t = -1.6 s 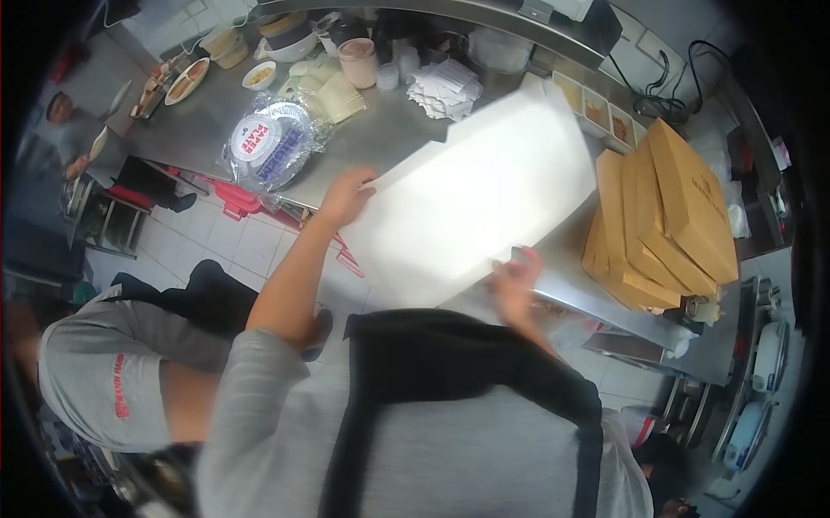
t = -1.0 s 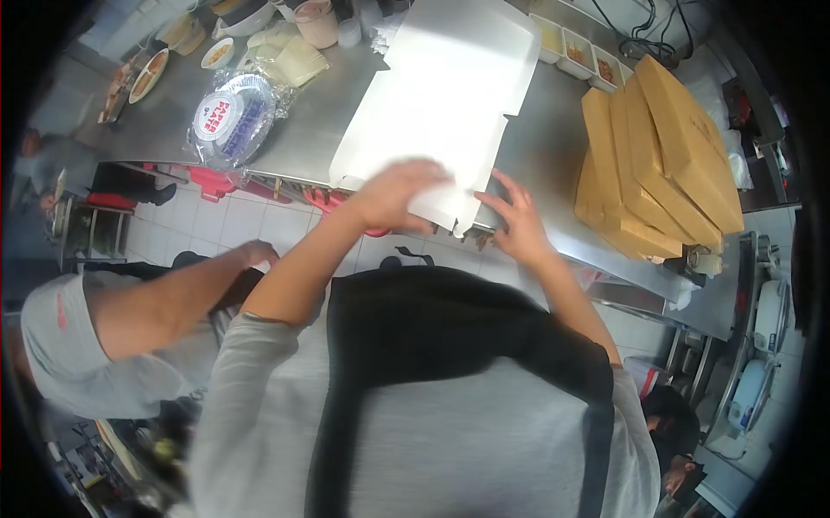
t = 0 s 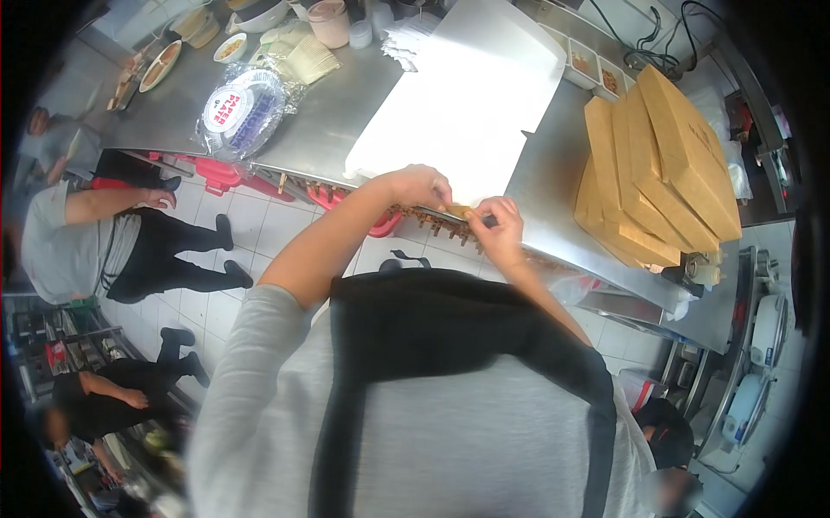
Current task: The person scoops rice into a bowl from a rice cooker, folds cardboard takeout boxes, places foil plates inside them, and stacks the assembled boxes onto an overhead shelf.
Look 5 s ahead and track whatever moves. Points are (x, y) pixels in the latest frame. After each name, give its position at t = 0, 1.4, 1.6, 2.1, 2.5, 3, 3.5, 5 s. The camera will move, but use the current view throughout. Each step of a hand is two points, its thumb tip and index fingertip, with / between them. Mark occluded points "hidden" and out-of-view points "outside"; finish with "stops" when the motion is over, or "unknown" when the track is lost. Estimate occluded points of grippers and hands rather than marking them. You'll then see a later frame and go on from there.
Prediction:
brown cardboard takeout box with white interior: (463, 110) (471, 98) (476, 99) (496, 120) (506, 136) (514, 136) (519, 138) (445, 118)
left hand: (438, 213)/(447, 206) (450, 204)/(446, 205) (447, 209)/(452, 195) (368, 185)/(385, 176) (392, 187)/(398, 184) (413, 189)/(414, 185) (417, 199)/(443, 174) (348, 195)/(352, 185)
right hand: (470, 216)/(480, 216) (457, 216)/(469, 213) (472, 210)/(483, 201) (409, 198)/(413, 186) (424, 203)/(429, 197) (432, 209)/(434, 201) (450, 214)/(445, 208) (389, 184)/(391, 180)

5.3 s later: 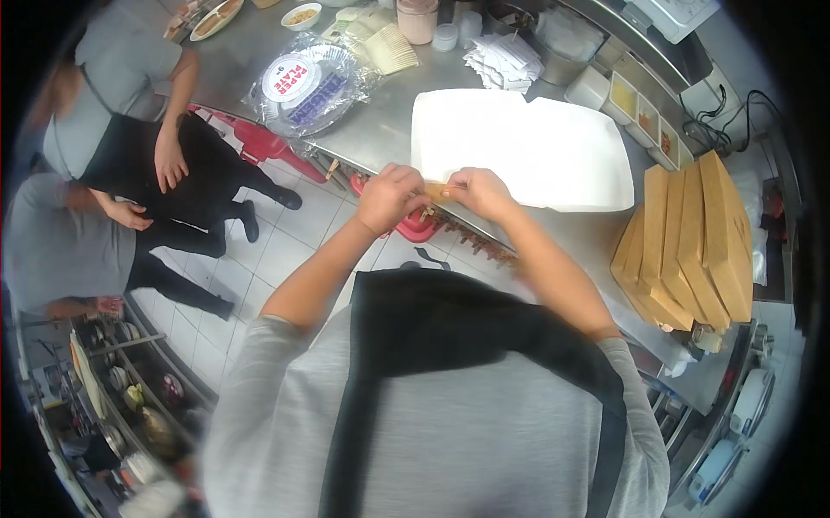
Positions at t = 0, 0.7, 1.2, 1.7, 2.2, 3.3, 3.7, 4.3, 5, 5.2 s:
brown cardboard takeout box with white interior: (521, 150) (515, 149) (518, 144) (527, 145) (527, 145) (527, 145) (551, 127) (519, 155) (481, 155) (479, 151)
round silver foil plate: hidden hidden hidden hidden hidden (339, 49) (368, 12) (527, 45) (508, 197) (505, 194)
left hand: (421, 198)/(419, 188) (417, 190)/(408, 182) (422, 195)/(426, 188) (315, 123)/(319, 111) (330, 129)/(326, 118) (351, 87)/(348, 82) (308, 64)/(299, 62) (426, 105)/(441, 97) (428, 160)/(405, 144) (412, 139)/(397, 123)
right hand: (446, 194)/(452, 192) (446, 197)/(444, 191) (445, 194)/(442, 181) (504, 223)/(511, 200) (518, 228)/(526, 211) (529, 223)/(542, 209) (544, 145)/(547, 135) (512, 184)/(527, 154) (570, 269)/(581, 258) (570, 211)/(573, 200)

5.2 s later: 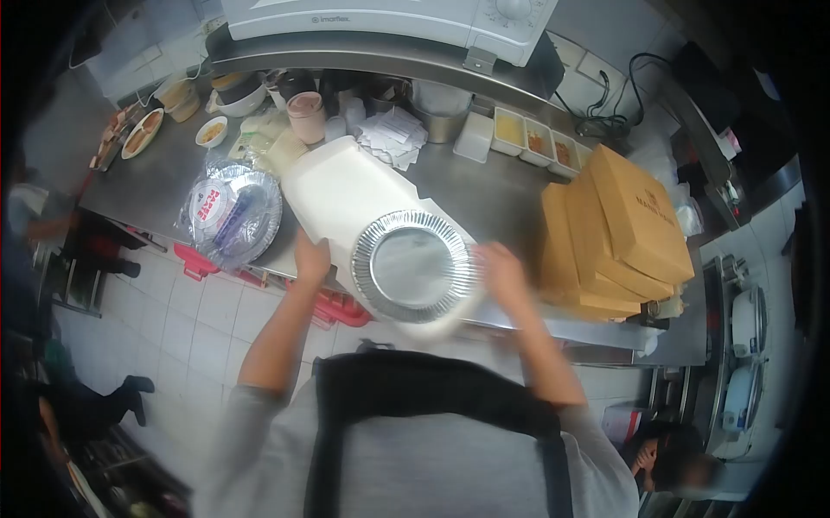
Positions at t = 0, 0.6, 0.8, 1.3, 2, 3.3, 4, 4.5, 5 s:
brown cardboard takeout box with white interior: (383, 233) (396, 239) (416, 241) (424, 239) (412, 253) (397, 250) (411, 217) (421, 217) (424, 215)
round silver foil plate: (412, 267) (391, 306) (395, 296) (406, 283) hidden hidden hidden hidden hidden
left hand: (322, 238)/(307, 226) (334, 228)/(317, 208) (359, 207)/(351, 191) (360, 214)/(355, 215) (351, 259)/(347, 210) (346, 243)/(353, 206) (363, 273)/(360, 231) (390, 270)/(399, 235) (401, 261)/(412, 222)
right hand: (472, 263)/(473, 252) (423, 248)/(431, 221) (465, 207)/(484, 193) (468, 231)/(469, 220) (445, 253)/(452, 229) (440, 255)/(444, 221) (444, 272)/(468, 230) (456, 271)/(465, 263) (454, 241)/(470, 220)

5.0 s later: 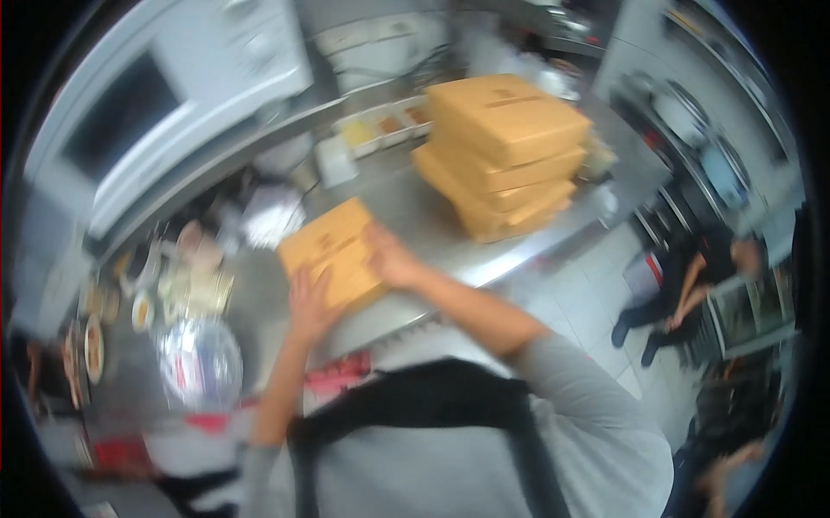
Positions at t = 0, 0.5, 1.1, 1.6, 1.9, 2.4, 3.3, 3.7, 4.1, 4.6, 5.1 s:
brown cardboard takeout box with white interior: (337, 256) (379, 325) (488, 333) (558, 326) (648, 186) (549, 105) (509, 104) (538, 92) (573, 109) (621, 122) (585, 121)
stack of brown cardboard takeout boxes: (503, 140) (503, 140) (503, 140) (503, 140) (503, 140) (503, 140) (513, 187) (538, 176) (576, 192) stops
left hand: (344, 308)/(329, 273) (330, 319)/(314, 296) (424, 286)/(422, 276) (505, 369)/(496, 356) (610, 251)/(558, 210) (517, 117)/(485, 92) (456, 133)/(463, 130) (479, 117)/(484, 112) (532, 133)/(531, 125) (656, 167)/(673, 129) (604, 176)/(629, 155)
right hand: (372, 260)/(373, 232) (415, 315)/(427, 281) (540, 262)/(517, 261) (609, 358)/(596, 339) (678, 226)/(675, 187) (585, 100)/(573, 84) (571, 125)/(539, 130) (594, 129)/(562, 129) (628, 152)/(602, 140) (633, 146)/(602, 139) (615, 159)/(597, 150)

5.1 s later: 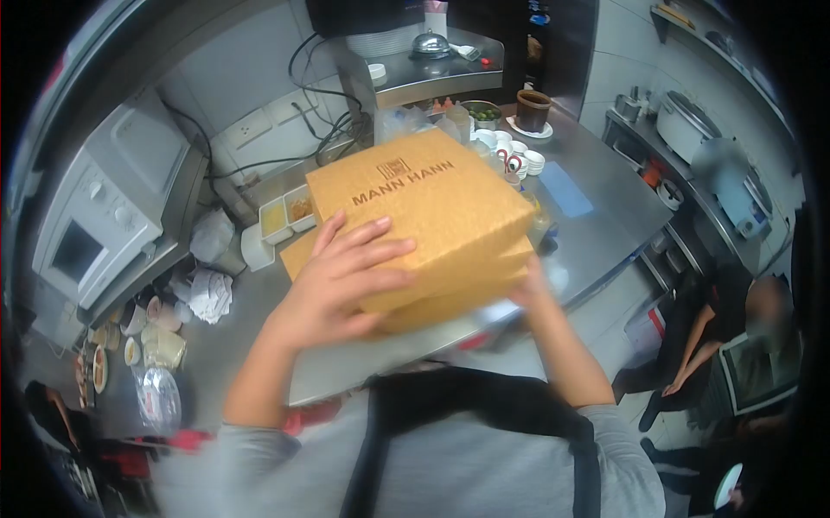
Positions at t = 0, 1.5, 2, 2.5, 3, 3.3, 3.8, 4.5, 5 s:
brown cardboard takeout box with white interior: (418, 207) (588, 278) (592, 304) (577, 318) (599, 363) (604, 400) (600, 426) (604, 433) (653, 440)
stack of brown cardboard takeout boxes: (434, 291) hidden hidden hidden hidden hidden (536, 486) hidden hidden
left hand: (376, 312)/(414, 277) (504, 340)/(512, 317) (509, 321)/(504, 290) (477, 327)/(479, 288) (525, 358)/(529, 330) (529, 390)/(538, 368) (521, 459)/(549, 448) (565, 491)/(576, 486) (645, 437)/(644, 436)
right hand: (517, 237)/(496, 225) (626, 329)/(618, 312) (619, 351)/(614, 335) (602, 372)/(602, 354) (633, 450)/(638, 417) (631, 484)/(641, 451) (545, 504)/(568, 486) outside outside

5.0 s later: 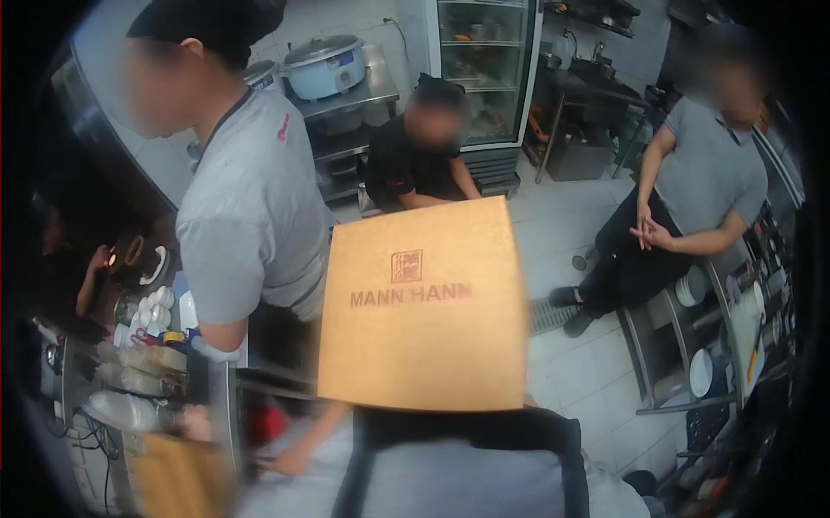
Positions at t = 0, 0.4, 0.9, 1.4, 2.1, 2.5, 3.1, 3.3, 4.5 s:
brown cardboard takeout box with white interior: (423, 306) (409, 232) (348, 124) (298, 86) (233, 86) (218, 83) (209, 69) (205, 70) (172, 87)
stack of brown cardboard takeout boxes: hidden (510, 256) (395, 151) (327, 105) (252, 101) (235, 97) (223, 78) (219, 79) (178, 102)
left hand: (353, 358)/(371, 346) (377, 288)/(378, 274) (332, 161)/(340, 162) (289, 121)/(294, 120) (224, 120)/(219, 123) (209, 107)/(203, 112) (197, 93)/(203, 92) (193, 92)/(199, 91) (160, 111)/(159, 113)
right hand: (504, 401)/(506, 393) (506, 293)/(505, 288) (452, 130)/(450, 114) (341, 82)/(316, 69) (266, 71)/(251, 65) (248, 75)/(237, 66) (240, 58)/(223, 55) (236, 60)/(222, 59) (198, 89)/(185, 82)

